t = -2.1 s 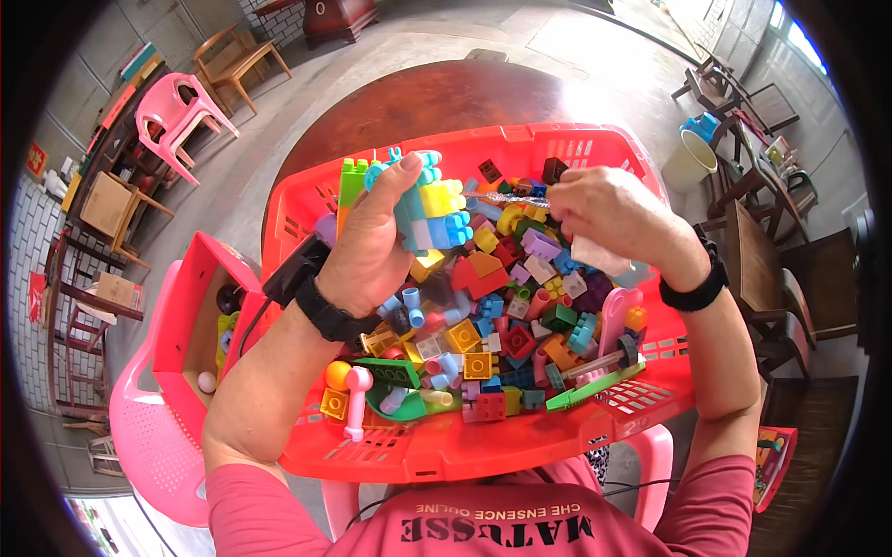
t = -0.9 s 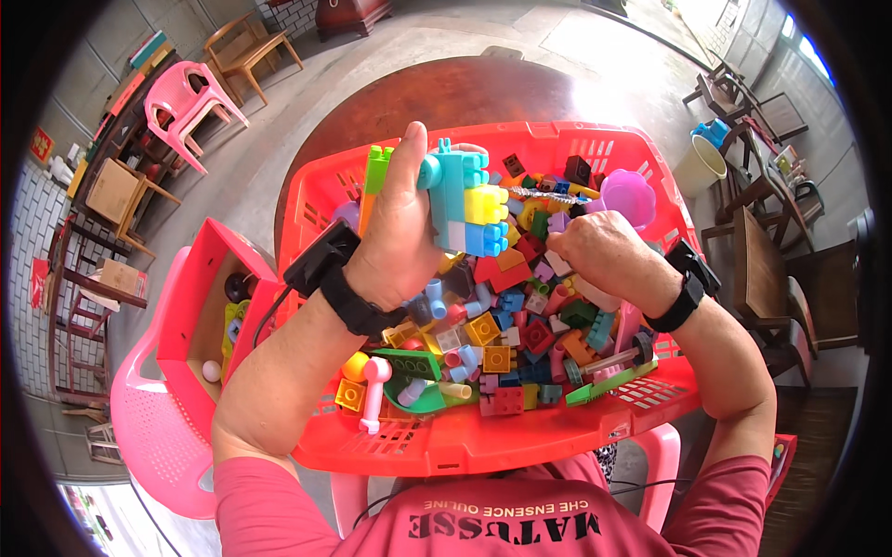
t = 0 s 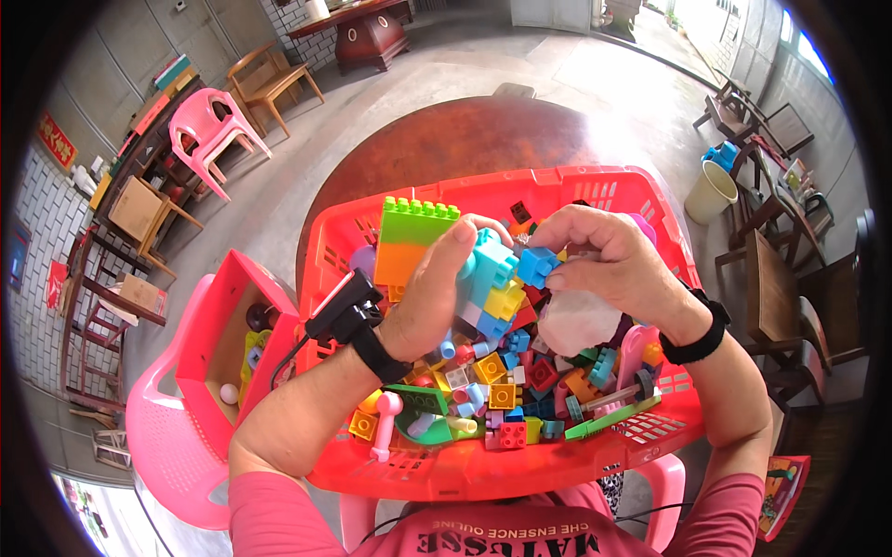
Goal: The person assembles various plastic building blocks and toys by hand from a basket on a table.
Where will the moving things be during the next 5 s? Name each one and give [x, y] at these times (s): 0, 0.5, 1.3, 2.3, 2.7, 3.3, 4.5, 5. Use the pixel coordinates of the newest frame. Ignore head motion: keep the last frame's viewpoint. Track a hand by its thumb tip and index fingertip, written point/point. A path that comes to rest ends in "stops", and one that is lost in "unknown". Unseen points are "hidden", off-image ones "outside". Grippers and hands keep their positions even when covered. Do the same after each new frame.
teal wheeled block car assembly: [489, 285] [496, 290] [509, 287] [512, 271] [479, 224] [485, 243] [513, 279] [506, 285]
crumpled white tissue: [576, 322] [571, 328] [578, 340] [578, 311] [617, 271] hidden [582, 312] [575, 334]
small blue block: [537, 266] [521, 277] [545, 281] [534, 264] [465, 211] [477, 223] [501, 256] [505, 282]
lavender block: [564, 283] [564, 283] [564, 283] [564, 283] [564, 283] hidden [535, 245] [532, 279]
left hand: [461, 214]/[507, 243] [472, 224]/[503, 245] [555, 328]/[501, 253] [523, 303]/[519, 247] [476, 244]/[464, 206] [492, 240]/[485, 216] [523, 276]/[521, 250] [530, 308]/[524, 252]
right hand: [550, 280]/[533, 246] [545, 290]/[541, 269] [551, 305]/[551, 276] [548, 276]/[541, 253] [602, 224]/[595, 207] [566, 290]/[550, 279] [554, 272]/[555, 241] [544, 306]/[545, 271]

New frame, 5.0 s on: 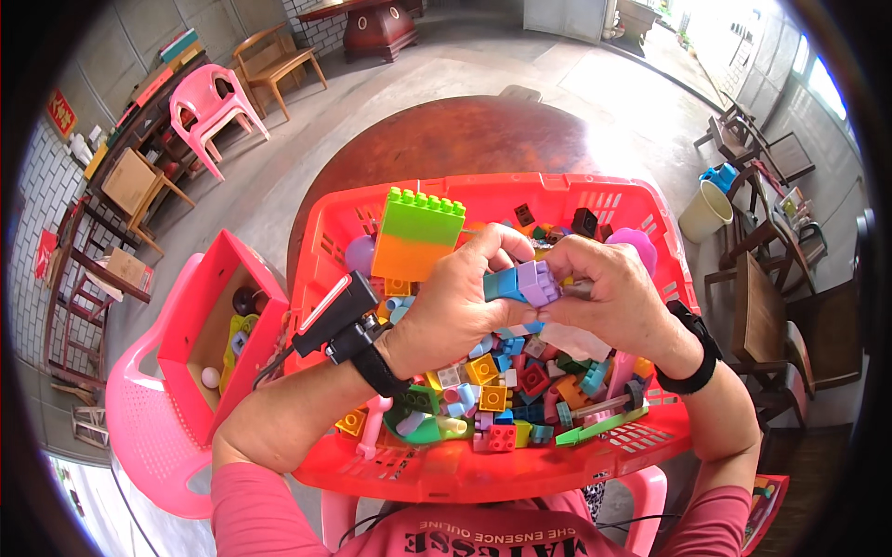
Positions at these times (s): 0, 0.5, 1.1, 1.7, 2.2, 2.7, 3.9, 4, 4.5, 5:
teal wheeled block car assembly: [509, 287] [516, 280] [533, 260] [528, 279] [511, 274] [498, 222] [454, 373] [455, 397] [488, 424] [511, 274]
crumpled white tissue: [574, 341] [559, 341] [587, 329] [577, 336] [581, 319] hidden hidden [594, 397] [584, 338] [575, 300]
small blue block: [509, 284] [498, 277] hidden hidden hidden [467, 251] hidden hidden hidden [521, 242]
lavender block: [537, 283] [529, 279] [515, 259] [515, 312] [483, 294] [465, 226] [466, 358] [463, 373] [505, 315] [549, 249]
left hand: [531, 312]/[530, 255] [535, 311]/[525, 244] [501, 270]/[528, 224] [532, 342]/[518, 263] [500, 256]/[508, 259] [426, 179]/[496, 204] [470, 217]/[503, 239] [496, 242]/[505, 248] [463, 421]/[500, 393] [507, 297]/[533, 237]
right hand: [546, 311]/[550, 276] [527, 302]/[520, 252] [555, 261]/[540, 229] [543, 310]/[532, 231] [554, 258]/[548, 226] outside [635, 466]/[625, 472] [587, 316]/[574, 323] [528, 308]/[514, 291] [555, 246]/[556, 225]

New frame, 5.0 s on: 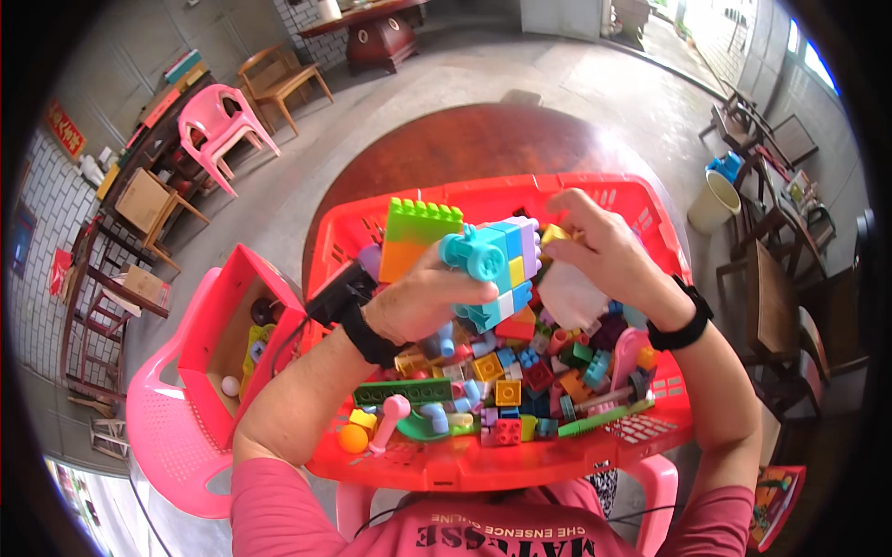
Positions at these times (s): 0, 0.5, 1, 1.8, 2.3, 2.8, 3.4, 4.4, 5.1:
teal wheeled block car assembly: [493, 270] [466, 219] [486, 234] [490, 247] [492, 239] [466, 231] [470, 237] [463, 229] [477, 244]
crumpled white tissue: [571, 295] [568, 308] [564, 323] [565, 342] [545, 345] [575, 290] [595, 268] [595, 268] [578, 305]
small blue block: [511, 242] [475, 196] [490, 221] [497, 246] [504, 232] [468, 197] [474, 204] [465, 200] [487, 213]
lavender block: [527, 245] [498, 201] [517, 214] [531, 239] [532, 236] [489, 208] [494, 219] [487, 210] [506, 224]
small yellow block: [553, 237] [545, 248] [540, 264] [541, 289] [521, 265] [502, 244] [503, 259] [500, 250] [521, 268]
left hand: [499, 293]/[526, 237] [464, 220]/[482, 196] [488, 257]/[464, 207] [523, 296]/[468, 218] [526, 275]/[478, 213] [469, 215]/[459, 194] [469, 217]/[475, 210] [456, 207]/[459, 195] [482, 228]/[467, 213]
right hand: [549, 245]/[549, 224] [543, 262]/[536, 238] [528, 286]/[538, 259] [526, 308]/[550, 277] [514, 297]/[535, 271] [587, 257]/[570, 238] [526, 307]/[499, 275] [525, 302]/[499, 285] [533, 262]/[544, 240]

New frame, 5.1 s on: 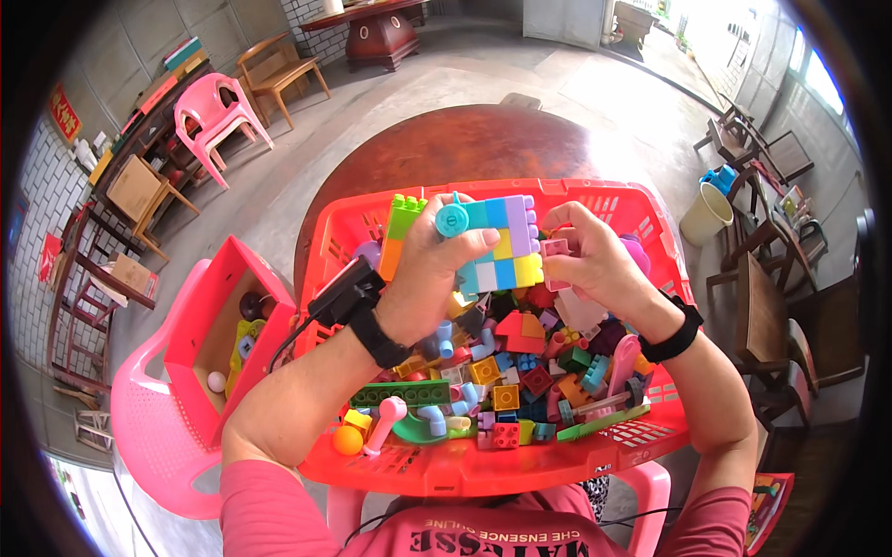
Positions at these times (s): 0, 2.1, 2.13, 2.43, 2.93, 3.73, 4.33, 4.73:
teal wheeled block car assembly: [493, 244] [482, 258] [482, 257] [486, 256] [499, 257] [501, 259] [503, 253] [498, 251]
small blue block: [496, 213] [488, 242] [488, 242] [493, 236] [498, 233] [504, 231] [502, 225] [492, 225]
lavender block: [523, 224] [512, 249] [512, 250] [517, 245] [521, 239] [528, 237] [527, 230] [516, 224]
small yellow block: [528, 270] [512, 303] [513, 304] [516, 296] [530, 282] [536, 284] [538, 277] [532, 277]
light pink block: [555, 262] [533, 280] [533, 281] [537, 272] [546, 259] [552, 262] [555, 253] [547, 250]
left hand: [491, 228]/[475, 212] [514, 269]/[464, 218] [515, 269]/[463, 219] [519, 258]/[470, 217] [481, 547]/[588, 414] outside outside outside
right hand: [537, 265]/[548, 243] [532, 296]/[536, 279] [532, 297]/[535, 278] [534, 289]/[534, 275] [548, 263]/[543, 266] [553, 260]/[541, 263] stops

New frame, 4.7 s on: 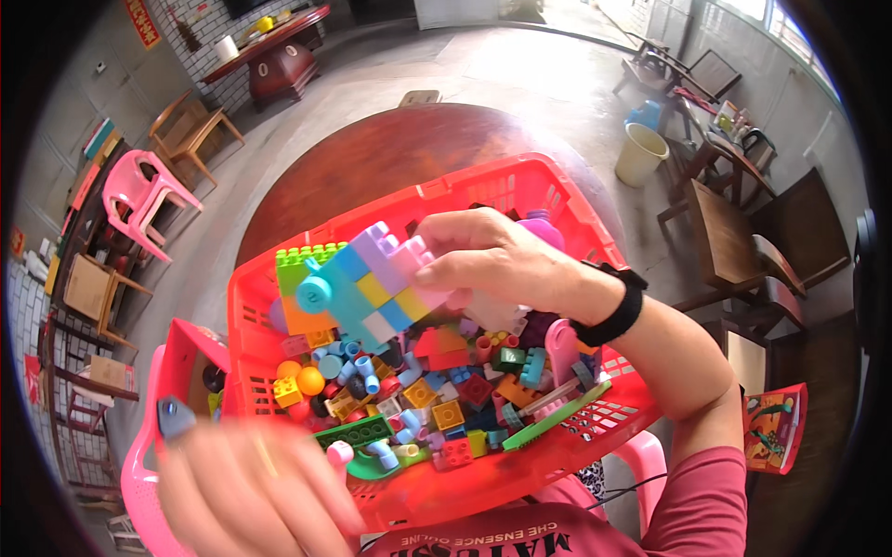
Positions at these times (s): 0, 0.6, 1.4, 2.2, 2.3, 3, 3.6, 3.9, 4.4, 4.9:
teal wheeled block car assembly: [367, 288] [403, 328] [341, 251] [341, 255] [341, 256] [339, 257] [356, 267] [363, 268] [417, 308] [417, 323]
crumpled white tissue: [492, 311] [493, 316] [500, 295] [471, 425] stops
lavender block: [378, 255] [385, 300] [316, 235] [315, 240] [316, 241] [314, 239] [335, 250] [343, 256] [413, 302] [418, 320]
small yellow block: [411, 304] [438, 326] [352, 218] [357, 222] [359, 223] [359, 225] [379, 240] [390, 252] hidden hidden
light pink block: [420, 270] [426, 296] [333, 205] [336, 208] [338, 209] [336, 207] [359, 221] [370, 229] [451, 306] [447, 334]
small white block: hidden hidden hidden hidden hidden hidden [465, 301] [449, 292] [446, 266] [432, 306]
left hand: outside [401, 328]/[414, 291] [300, 237]/[343, 235] [325, 249]/[331, 231] [327, 250]/[332, 231] [327, 254]/[334, 232] [348, 268]/[352, 244] [358, 275]/[360, 248] [420, 337]/[414, 302] [427, 348]/[411, 316]
right hand: [420, 275]/[426, 277] [436, 299]/[435, 293] [488, 255]/[478, 254] [491, 302]/[483, 296] [495, 304]/[488, 299] [514, 298]/[514, 296] [495, 336]/[495, 328] [484, 333]/[475, 321] [462, 282]/[442, 252] [447, 316]/[428, 291]

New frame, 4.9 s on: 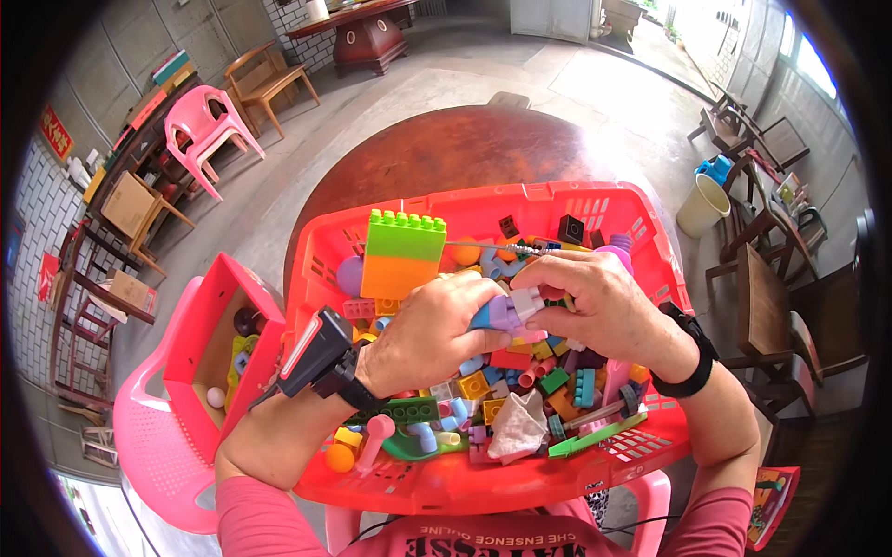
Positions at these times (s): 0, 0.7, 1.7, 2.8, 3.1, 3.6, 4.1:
teal wheeled block car assembly: [502, 315] [501, 325] [444, 223] [484, 278] [439, 228] [445, 237] [452, 240]
lavender block: [503, 312] [501, 325] [424, 213] [483, 266] [430, 208] [439, 217] [441, 222]
small yellow block: hidden hidden [458, 194] [515, 273] [462, 204] [470, 217] [475, 222]
light pink block: [528, 331] hidden [435, 181] [506, 248] [444, 184] [456, 195] [461, 201]
small white block: [525, 301] [520, 317] [397, 207] [462, 239] [402, 192] [413, 200] [417, 201]
long white block: hidden hidden hidden [545, 233] [528, 265] [487, 306] [487, 306]
left hand: [507, 340]/[496, 307] [513, 353]/[499, 311] [420, 229]/[432, 211] [469, 253]/[491, 239] [412, 203]/[436, 195] [420, 209]/[441, 206] [420, 204]/[449, 199]
right hand: [536, 314]/[526, 286] [524, 337]/[516, 301] [571, 328]/[567, 328] [570, 239]/[543, 237] [547, 270]/[535, 261] [528, 300]/[523, 284] [568, 361]/[559, 347]

